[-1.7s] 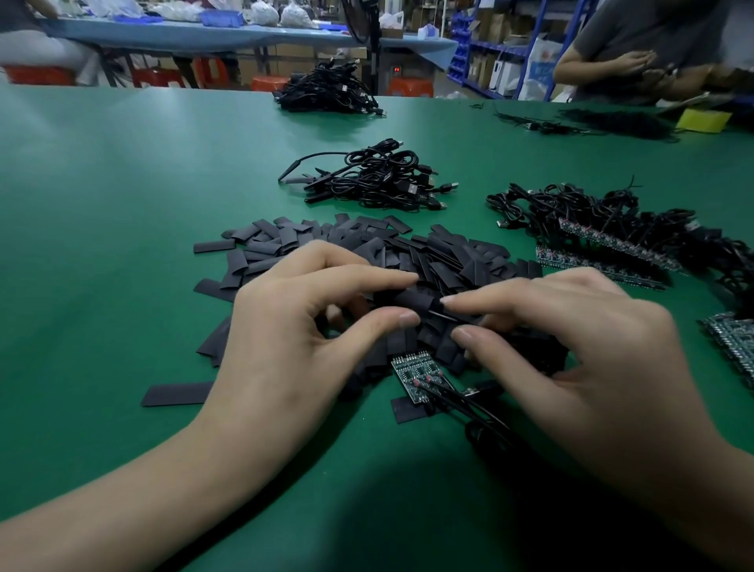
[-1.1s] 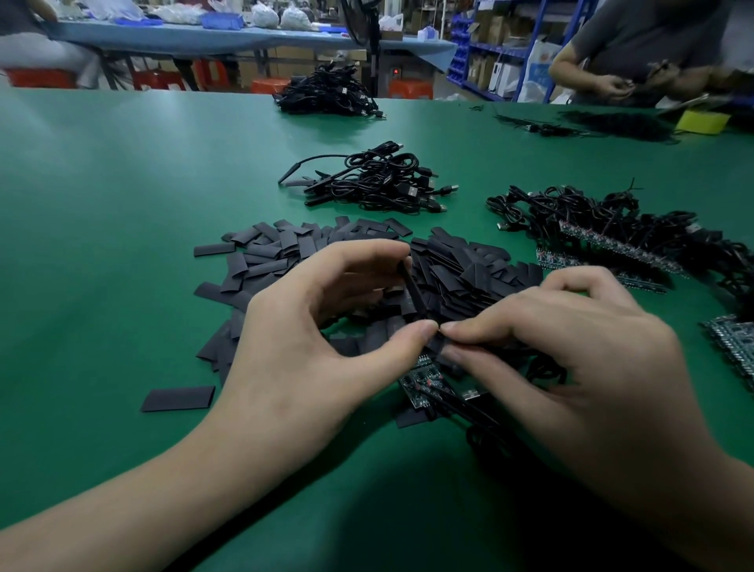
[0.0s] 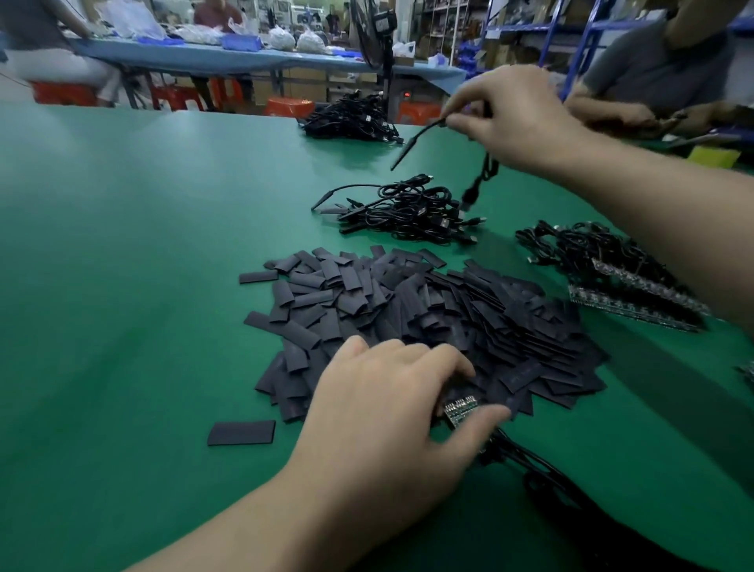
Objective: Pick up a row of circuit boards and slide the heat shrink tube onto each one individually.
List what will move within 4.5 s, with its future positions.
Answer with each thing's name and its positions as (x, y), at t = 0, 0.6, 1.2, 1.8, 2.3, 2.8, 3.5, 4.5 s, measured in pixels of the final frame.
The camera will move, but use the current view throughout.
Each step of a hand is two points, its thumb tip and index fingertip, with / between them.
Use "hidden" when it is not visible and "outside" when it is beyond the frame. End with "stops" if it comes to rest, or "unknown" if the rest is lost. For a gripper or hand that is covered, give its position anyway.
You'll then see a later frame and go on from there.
black cable with sleeved circuit board: (471, 147) (403, 195) stops
green circuit board with black cable: (454, 412) (469, 368) (478, 388) (495, 373) (579, 295) (528, 333) (493, 357) (505, 374)
green circuit board with black cable: (472, 407) (499, 367) (512, 362) (522, 375) (535, 416) stops
green circuit board with black cable: (463, 409) (484, 364) (496, 365) (510, 377) (520, 399) stops
flat black heat shrink tube: (475, 455) (475, 455) (475, 455) (475, 455) (475, 455) (477, 429) (479, 392) (455, 367)
left hand: (526, 400)/(482, 379) (493, 377)/(474, 337) (496, 374)/(492, 339) (500, 346)/(497, 319) (519, 391)/(493, 384) (529, 443)/(505, 427) (523, 414)/(512, 368) (499, 392)/(483, 357)
right hand: (447, 120)/(442, 116) (425, 243)/(420, 279) (506, 378)/(487, 393) (519, 365)/(511, 352) (597, 324)/(593, 367) (541, 353)/(532, 385) (503, 371)/(502, 413) (533, 363)/(522, 409)

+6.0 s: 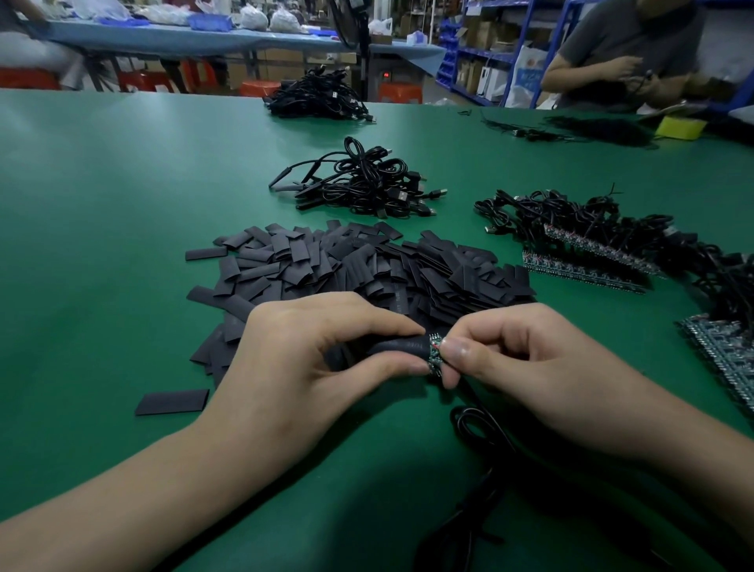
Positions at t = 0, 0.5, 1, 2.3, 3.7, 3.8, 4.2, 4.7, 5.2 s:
green circuit board with black cable: (435, 348) (435, 342) (429, 329) (413, 318) (402, 339) (403, 338) (405, 318) (516, 188) (363, 171)
flat black heat shrink tube: (398, 347) (396, 339) (390, 332) (400, 296) (397, 323) (398, 321) (388, 296) (452, 140) (362, 152)
left hand: (424, 362)/(419, 335) (422, 351)/(410, 326) (417, 346)/(414, 319) (417, 331)/(393, 244) (395, 347)/(400, 296) (389, 338)/(398, 296) (414, 322)/(382, 258) (394, 300)/(386, 271) (460, 391)/(427, 343)
right hand: (443, 339)/(444, 385) (448, 328)/(443, 378) (449, 338)/(444, 332) (428, 348)/(425, 335) (414, 366)/(403, 342) (415, 362)/(406, 343) (428, 356)/(422, 330) (510, 191)/(510, 200) (334, 123)/(335, 126)

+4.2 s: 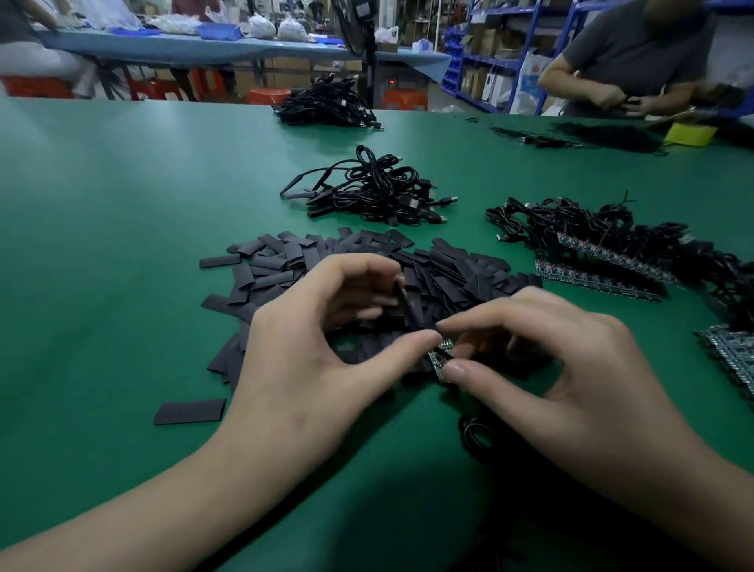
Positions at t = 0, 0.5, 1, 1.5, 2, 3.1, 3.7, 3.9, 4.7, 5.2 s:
green circuit board with black cable: (424, 329) (534, 198) (373, 178) stops
green circuit board with black cable: (449, 355) (449, 355) (449, 355) (453, 359) (439, 360) (444, 332) (463, 312) (530, 266) (499, 288) (488, 329)
green circuit board with black cable: (438, 361) (438, 361) (438, 361) (441, 361) (430, 364) (426, 359) (421, 342) (426, 333) (410, 391) (400, 426)
flat black heat shrink tube: (408, 307) (467, 149) (371, 162) (310, 169) stops
left hand: (435, 334)/(401, 269) (413, 311)/(405, 281) (482, 405)/(444, 354) (495, 431)/(457, 398) (449, 357)/(426, 353) (439, 339)/(436, 351) (434, 314)/(426, 319) (454, 343)/(443, 332) (458, 386)/(465, 353) (437, 347)/(443, 347)
right hand: (449, 368)/(442, 341) (528, 201)/(529, 210) (347, 132)/(347, 134) (463, 348)/(476, 360) (425, 367)/(459, 373) (449, 363)/(433, 353) (467, 316)/(456, 321) (526, 269)/(517, 276) (494, 290)/(508, 299) (456, 351)/(472, 363)

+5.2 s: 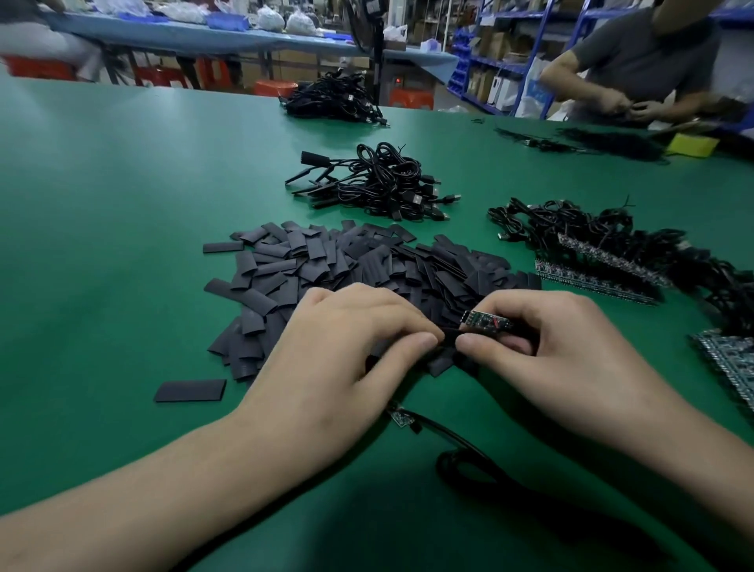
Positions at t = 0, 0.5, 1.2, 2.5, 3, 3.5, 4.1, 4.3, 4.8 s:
green circuit board with black cable: (485, 322) (482, 332) (456, 329) (452, 348) (448, 327) (447, 325) (450, 322) (443, 317) (442, 321)
flat black heat shrink tube: (445, 337) (421, 348) (413, 323) (420, 341) (410, 321) (413, 320) (417, 318) (416, 312) (425, 297)
left hand: (436, 335)/(442, 336) (444, 372)/(427, 343) (435, 341)/(427, 314) (444, 358)/(437, 331) (429, 338)/(429, 310) (428, 336)/(429, 308) (428, 335)/(431, 305) (425, 330)/(429, 298) (435, 326)/(418, 244)
right hand: (454, 342)/(469, 353) (455, 343)/(436, 357) (463, 323)/(451, 355) (448, 343)/(451, 308) (462, 330)/(461, 323) (465, 332)/(460, 323) (457, 338)/(466, 315) (460, 341)/(462, 344) (453, 333)/(454, 333)

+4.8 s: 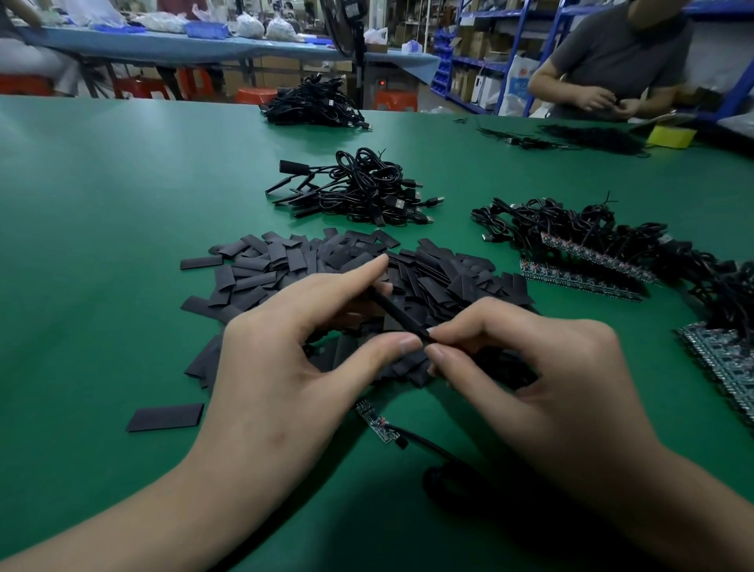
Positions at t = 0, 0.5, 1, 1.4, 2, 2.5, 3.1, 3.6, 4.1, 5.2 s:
green circuit board with black cable: (422, 333) (413, 334) (418, 333) (397, 352) (430, 343) (439, 121) (362, 173) stops
green circuit board with black cable: (377, 422) (377, 422) (377, 422) (377, 422) (377, 422) (377, 422) (377, 422) (396, 384) (429, 319) (423, 348)
flat black heat shrink tube: (398, 313) (396, 312) (395, 309) (386, 332) (369, 304) (366, 119) (303, 151) stops
left hand: (414, 339)/(393, 255) (417, 341)/(394, 266) (407, 335)/(393, 260) (376, 346)/(402, 307) (393, 319)/(375, 277) (375, 355)/(403, 375) (319, 341)/(361, 322) (397, 358)/(383, 319) (366, 326)/(378, 320) (406, 354)/(404, 324)
right hand: (433, 345)/(435, 344) (425, 354)/(422, 348) (433, 351)/(433, 356) (415, 368)/(414, 368) (443, 363)/(436, 357) (411, 114)/(412, 113) (335, 280)/(384, 306) (394, 400)/(418, 390) (430, 332)/(433, 332) (434, 351)/(432, 352)

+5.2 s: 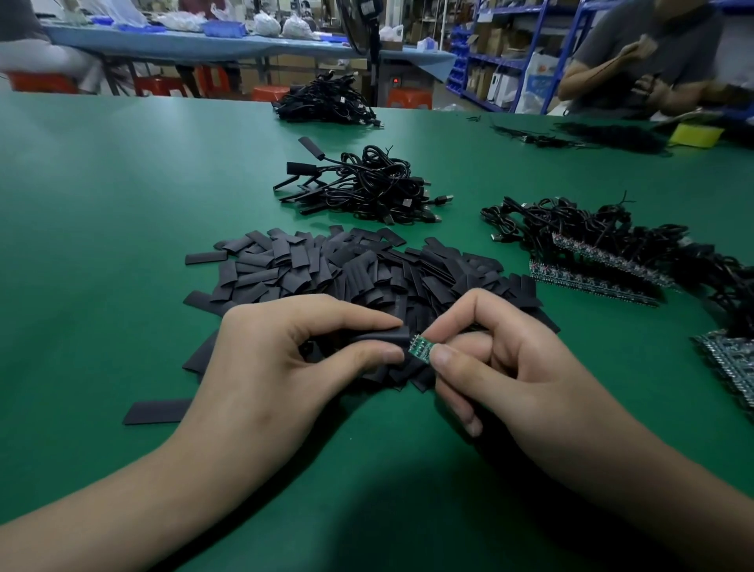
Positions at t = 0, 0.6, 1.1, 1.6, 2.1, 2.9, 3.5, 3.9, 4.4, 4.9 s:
green circuit board with black cable: (423, 349) (432, 357) (430, 367) (428, 352) (422, 347) (417, 338) (410, 342) (412, 342) (416, 349) (427, 339)
flat black heat shrink tube: (381, 337) (388, 360) (388, 364) (383, 354) (381, 347) (385, 334) (395, 316) (398, 317) (385, 313) (393, 306)
left hand: (403, 355)/(403, 325) (417, 390)/(416, 346) (414, 382)/(420, 350) (413, 372)/(413, 341) (409, 360)/(408, 331) (401, 347)/(401, 312) (416, 356)/(397, 268) (411, 353)/(399, 271) (401, 340)/(382, 261) (400, 331)/(382, 266)
right hand: (434, 353)/(432, 355) (437, 347)/(440, 357) (433, 354)/(439, 365) (429, 373)/(437, 344) (435, 362)/(435, 356) (428, 358)/(431, 355) (413, 367)/(420, 365) (415, 371)/(425, 368) (416, 371)/(418, 363) (425, 361)/(418, 350)

